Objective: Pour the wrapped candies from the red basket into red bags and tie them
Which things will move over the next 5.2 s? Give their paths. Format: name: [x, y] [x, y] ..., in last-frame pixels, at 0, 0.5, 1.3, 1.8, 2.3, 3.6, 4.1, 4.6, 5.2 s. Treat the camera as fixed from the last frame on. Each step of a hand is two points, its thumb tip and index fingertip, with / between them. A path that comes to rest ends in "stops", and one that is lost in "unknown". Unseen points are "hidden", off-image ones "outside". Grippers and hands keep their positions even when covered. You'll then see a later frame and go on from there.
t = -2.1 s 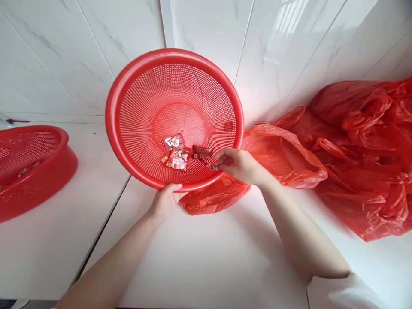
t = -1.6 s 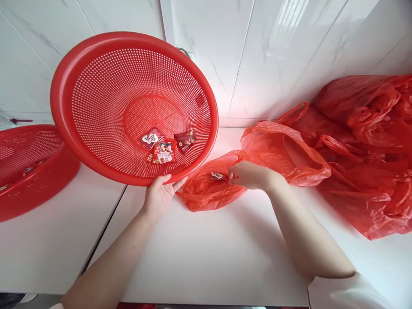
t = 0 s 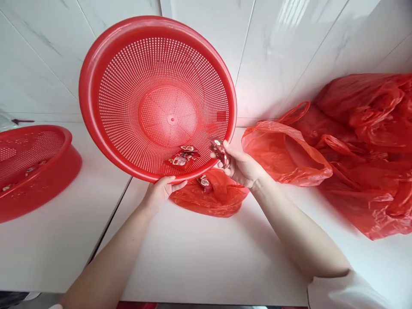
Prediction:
large red plastic basket: [158, 101] [138, 96] [196, 107] [166, 98] [130, 92] [183, 104] [185, 103] [186, 104] [181, 103]
dark red candy packet: [220, 153] [211, 164] [217, 175] [221, 182] stops
dark red candy packet with white label: [187, 149] [187, 149] [205, 164] [219, 156] [214, 180] hidden hidden hidden hidden
large red and gold snack packet: [181, 160] [181, 160] [181, 160] [181, 160] [181, 160] [202, 170] [210, 169] [212, 164] [221, 159]
left hand: [176, 176]/[175, 174] [171, 172]/[172, 169] [192, 189]/[194, 182] [178, 178]/[179, 179] [166, 171]/[170, 169] [183, 183]/[188, 167] [183, 183]/[187, 168] stops
right hand: [224, 141]/[212, 148] [216, 170]/[211, 166] [211, 171]/[203, 157] [214, 163]/[209, 154] [211, 180]/[208, 179] [205, 183]/[195, 172] [210, 167]/[203, 163] [220, 147]/[215, 159] [226, 140]/[215, 146]

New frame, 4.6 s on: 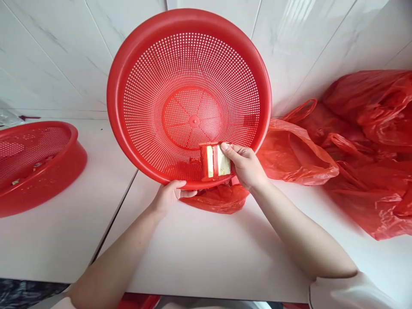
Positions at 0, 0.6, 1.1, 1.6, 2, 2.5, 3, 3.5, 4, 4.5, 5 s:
large red plastic basket: [189, 100] [185, 99] [174, 98] [174, 97] [143, 91] [174, 95] [199, 97] [158, 88] [148, 87] [211, 99] [147, 90]
large red and gold snack packet: [216, 160] [224, 156] [221, 145] [231, 142] [216, 177] [211, 187] stops
small red wrapped candy: hidden [201, 156] [201, 156] [201, 156] [201, 156] [201, 156] [205, 170] [221, 155] [200, 204] stops
small orange-red wrapped candy: hidden [190, 157] [190, 157] [190, 157] [190, 157] [190, 157] [190, 157] [190, 157] [190, 157] [207, 171] [209, 175]
left hand: [186, 180]/[192, 168] [185, 179]/[189, 167] [180, 175]/[183, 161] [180, 175]/[181, 159] [174, 170]/[175, 157] [188, 179]/[191, 163] [192, 184]/[195, 167] [177, 173]/[178, 157] [175, 172]/[176, 156] [191, 183]/[194, 168] [168, 169]/[168, 159]
right hand: [223, 144]/[218, 156] [230, 137]/[218, 144] [224, 150]/[216, 145] [224, 150]/[214, 141] [224, 179]/[211, 176] [218, 168]/[207, 161] [207, 180]/[195, 171] [221, 161]/[213, 151] [217, 165]/[210, 154] [214, 175]/[199, 173] [218, 173]/[206, 173]

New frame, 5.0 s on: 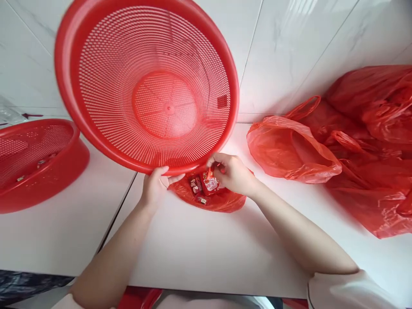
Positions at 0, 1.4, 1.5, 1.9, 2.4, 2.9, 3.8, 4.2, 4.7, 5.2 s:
large red plastic basket: [148, 86] [209, 76] [215, 72] [211, 69] hidden outside outside stops
red plastic basket: [39, 164] outside [0, 154] [121, 129] [134, 131] [150, 134] [155, 128] stops
small orange-red wrapped candy: [210, 173] [182, 181] [182, 181] [182, 181] [182, 181] [182, 181] [182, 181] [182, 181] [182, 181] hidden
left hand: [169, 166]/[169, 156] [73, 175]/[31, 180] [74, 171]/[41, 177] [126, 156]/[107, 152] unknown
right hand: [219, 170]/[207, 170] [243, 138]/[254, 126] [245, 136]/[258, 124] [248, 135]/[259, 123] [146, 228]/[148, 199] [52, 215]/[63, 192] [56, 230]/[49, 214] [237, 177]/[227, 178] [251, 180]/[253, 181] [293, 91]/[285, 95]

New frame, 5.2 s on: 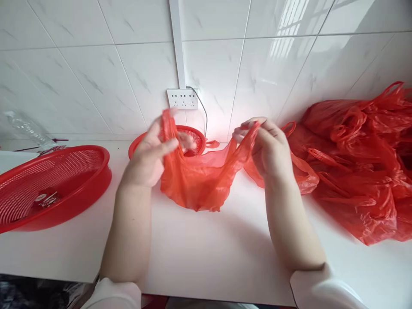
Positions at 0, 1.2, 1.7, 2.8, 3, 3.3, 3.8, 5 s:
red plastic bag: [201, 179] [207, 186] [199, 184] [199, 174] [211, 164] [219, 179] [217, 183] [374, 181]
red plastic bag: [296, 170] [296, 170] [296, 170] [296, 170] [296, 170] [296, 170] [296, 170] [272, 160]
left hand: [179, 141]/[180, 115] [205, 146]/[214, 156] [209, 153]/[221, 151] [174, 131]/[183, 132] [158, 127]/[167, 130] [187, 151]/[188, 160] [195, 162]/[198, 151] [203, 166]/[207, 159]
right hand: [252, 127]/[248, 129] [226, 183]/[226, 184] [218, 145]/[214, 136] [251, 128]/[236, 136] [279, 117]/[257, 129] [267, 128]/[261, 137] [217, 184]/[212, 171] [282, 158]/[282, 146]

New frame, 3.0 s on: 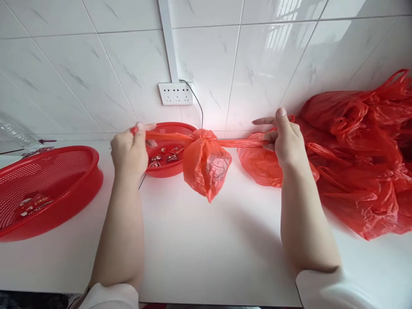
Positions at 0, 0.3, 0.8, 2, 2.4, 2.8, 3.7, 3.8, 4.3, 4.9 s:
red plastic bag: [207, 164] [216, 179] [213, 181] [374, 175] stops
red plastic bag: [267, 162] [267, 162] [267, 162] [270, 157] [275, 162] [246, 163] [203, 208] [205, 209] [207, 217] [209, 218]
left hand: [146, 124]/[157, 128] [181, 150]/[182, 160] [190, 161]/[193, 149] [198, 165]/[203, 157] [219, 182]/[223, 185] [228, 192]/[229, 200] [180, 212]/[184, 213] [176, 215]/[184, 215] [178, 220]/[198, 200] [168, 159]/[189, 173]
right hand: [279, 110]/[255, 124] [266, 123]/[260, 133] [214, 183]/[209, 170] [281, 155]/[280, 142] [246, 164]/[241, 163] [226, 194]/[230, 188] [231, 198]/[221, 198] [223, 196]/[215, 200] [238, 223]/[212, 194] [217, 192]/[202, 180]

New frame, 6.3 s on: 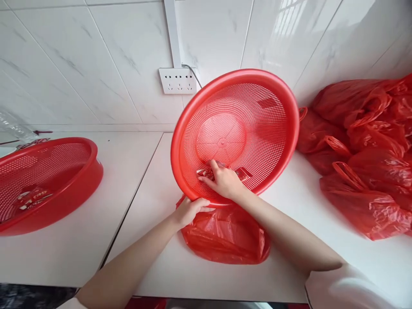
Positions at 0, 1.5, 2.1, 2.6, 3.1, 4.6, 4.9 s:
red plastic basket: [234, 137] [191, 124] [195, 123] [195, 124] [196, 122] [198, 123] [194, 121]
small red and white candy: hidden [209, 180] [206, 203] hidden hidden hidden hidden
red candy packet with white label: hidden hidden [206, 174] [211, 194] [213, 216] stops
red candy packet: [243, 174] [243, 174] [243, 174] [243, 174] [212, 178] [205, 210] [205, 210]
small red and white candy: hidden [205, 161] [205, 161] [205, 161] [205, 161] [211, 171] [214, 181]
left hand: [209, 199]/[213, 195] [191, 182]/[199, 179] [192, 184]/[200, 178] [191, 183]/[200, 178] [191, 183]/[199, 182] [191, 183]/[197, 181] [189, 182]/[195, 182]
right hand: [203, 178]/[208, 165] [213, 182]/[207, 185] [209, 190]/[201, 174] [212, 184]/[216, 189] [214, 188]/[208, 175] [213, 175]/[205, 173] [213, 175]/[207, 178]

